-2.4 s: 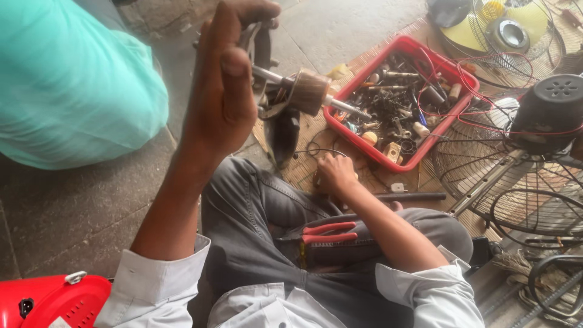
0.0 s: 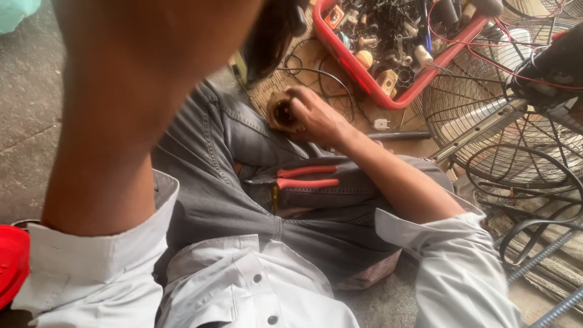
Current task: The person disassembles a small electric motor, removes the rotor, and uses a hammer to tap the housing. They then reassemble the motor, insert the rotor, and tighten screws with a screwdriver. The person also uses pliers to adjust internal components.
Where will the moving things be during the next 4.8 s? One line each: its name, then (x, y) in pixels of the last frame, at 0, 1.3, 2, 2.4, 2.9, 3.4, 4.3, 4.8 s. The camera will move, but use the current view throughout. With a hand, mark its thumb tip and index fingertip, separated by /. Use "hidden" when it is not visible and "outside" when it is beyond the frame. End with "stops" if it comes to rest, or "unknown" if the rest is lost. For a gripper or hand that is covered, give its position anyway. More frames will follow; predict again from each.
copper-wound stator with cream gearbox: (285, 112) (291, 103) (394, 105) (381, 113) (370, 124) (375, 115) (442, 96) (447, 105)
right hand: (288, 132)/(291, 102) (287, 130)/(293, 79) (362, 138)/(411, 82) (345, 121)/(418, 96) (338, 121)/(411, 102) (334, 124)/(415, 98) (461, 132)/(436, 73) (480, 136)/(447, 80)

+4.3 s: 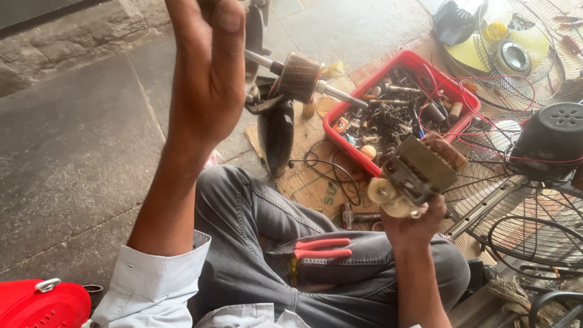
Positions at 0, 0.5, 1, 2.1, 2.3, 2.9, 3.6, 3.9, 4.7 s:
rotor with metal end housing and black fan neck: (273, 73) (273, 73) (271, 69) (273, 70) (276, 73) (278, 87) (274, 88) (267, 79) (256, 56)
copper-wound stator with cream gearbox: (419, 171) (428, 178) (426, 164) (467, 163) (459, 167) (410, 154) (372, 143) (348, 134) (345, 108)
left hand: (229, 24)/outside (226, 22)/(224, 3) (213, 16)/(208, 2) (225, 25)/outside (222, 37)/outside (230, 52)/(237, 29) (223, 53)/(250, 42) (212, 53)/(244, 37) (210, 23)/outside
right hand: (437, 197)/(415, 155) (460, 201)/(424, 160) (459, 189)/(427, 148) (488, 201)/(450, 150) (477, 201)/(461, 154) (400, 204)/(467, 152) (348, 193)/(435, 138) (328, 189)/(421, 123) (327, 161)/(416, 90)

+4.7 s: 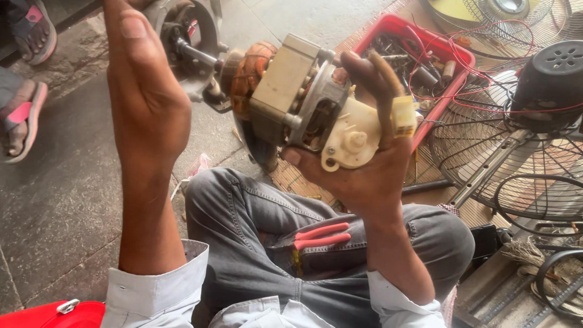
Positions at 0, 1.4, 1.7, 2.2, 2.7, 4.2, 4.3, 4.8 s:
rotor with metal end housing and black fan neck: (196, 56) (257, 68) (208, 82) (227, 83) (251, 80) (212, 93) (209, 90) (138, 36)
copper-wound stator with cream gearbox: (296, 96) (311, 106) (264, 118) (269, 118) (305, 114) (159, 108) (155, 101) (152, 89)
red-handled pliers: (310, 238) (310, 238) (310, 238) (310, 238) (310, 238) (302, 241) (304, 243) (295, 239)
left hand: (131, 32)/outside (211, 90)/outside (166, 102)/(209, 6) (213, 115)/(213, 75) (243, 134)/(238, 72) (174, 166)/(85, 35) (172, 172)/(87, 34) (172, 194)/(110, 25)
right hand: (288, 154)/(368, 62) (290, 161)/(386, 90) (253, 171)/(342, 104) (250, 169)/(358, 135) (279, 174)/(412, 132) (318, 260)/(309, 226) (317, 256)/(311, 229) (284, 208)/(311, 192)

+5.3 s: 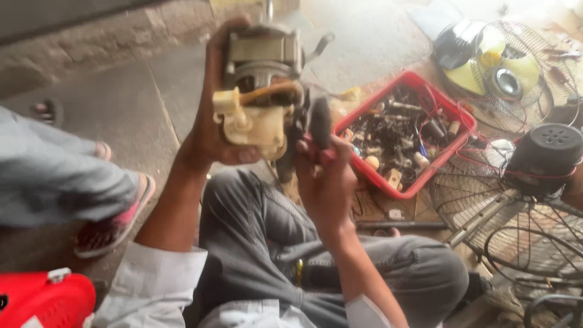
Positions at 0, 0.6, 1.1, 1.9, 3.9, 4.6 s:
rotor with metal end housing and black fan neck: (267, 32) (280, 64) (299, 114) (301, 120) (299, 75) (304, 83)
copper-wound stator with cream gearbox: (261, 75) (268, 107) (284, 157) (282, 163) (276, 64) (287, 48)
red-handled pliers: (320, 137) (308, 229) (309, 262) (309, 262) (309, 262) (311, 251)
left hand: (259, 157)/(239, 26) (250, 198)/(256, 52) (249, 246)/(276, 101) (243, 241)/(274, 104) (299, 96)/(284, 55) (299, 114)/(260, 28)
right hand: (305, 155)/(327, 140) (318, 246)/(320, 237) (367, 86)/(337, 72) (330, 62)/(315, 64) (351, 125)/(352, 113) (325, 258)/(316, 238)

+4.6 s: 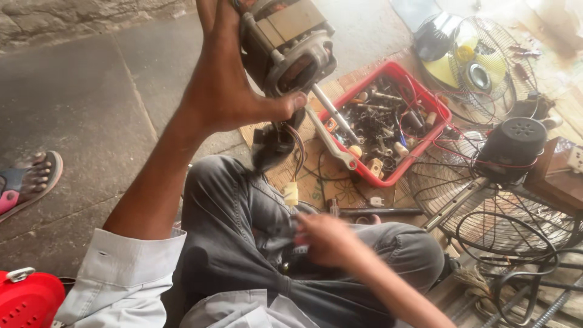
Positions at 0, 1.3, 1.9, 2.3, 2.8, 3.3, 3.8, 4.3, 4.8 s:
rotor with metal end housing and black fan neck: (301, 68) (305, 72) (312, 81) (316, 82) (299, 66) (270, 49) (255, 32) (223, 31) (230, 35)
copper-wound stator with cream gearbox: (284, 29) (280, 30) (290, 38) (295, 41) (275, 26) (236, 15) (217, 3) (182, 7) (190, 13)
red-handled pliers: (296, 239) (297, 253) (290, 236) (290, 236) (292, 237) (294, 239) (370, 117) (339, 91) (337, 97)
left hand: (293, 101)/(256, 5) (308, 101)/outside (322, 106)/outside (323, 109)/outside (306, 92)/outside (282, 74)/outside (270, 60)/outside (243, 56)/outside (249, 56)/outside
right hand: (311, 245)/(301, 226) (298, 268)/(287, 247) (362, 129)/(362, 113) (366, 134)/(358, 136) (297, 254)/(292, 224) (308, 251)/(304, 234) (381, 144)/(391, 135) (369, 124)/(379, 119) (382, 111)/(391, 112)

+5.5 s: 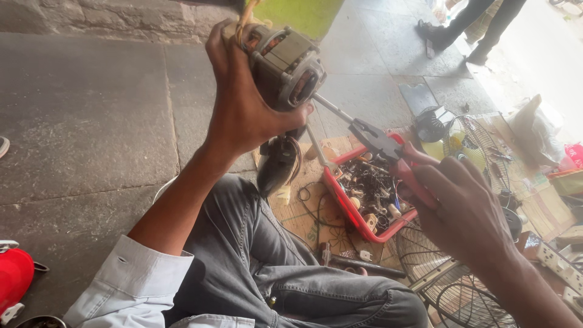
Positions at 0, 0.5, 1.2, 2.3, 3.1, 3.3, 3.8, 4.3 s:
rotor with metal end housing and black fan neck: (302, 87) (307, 84) (346, 139) (380, 149) (391, 118) (393, 115) (351, 81) (302, 69)
copper-wound stator with cream gearbox: (278, 60) (281, 61) (312, 117) (349, 131) (364, 137) (368, 135) (346, 109) (327, 96)
red-handled pliers: (399, 157) (346, 207) (299, 243) (311, 250) stops
left hand: (309, 104)/(243, 28) (317, 108)/(251, 30) (348, 169)/(260, 94) (392, 176)/(344, 124) (301, 126)/(350, 83) (314, 117)/(384, 87) (343, 159)/(344, 68) (318, 136)/(304, 59)
right hand: (402, 189)/(401, 173) (341, 219)/(346, 221) (303, 247)/(305, 243) (401, 216)/(410, 210) (349, 187)/(397, 93) (356, 185)/(417, 88) (342, 164)/(359, 144) (268, 171)/(314, 147)

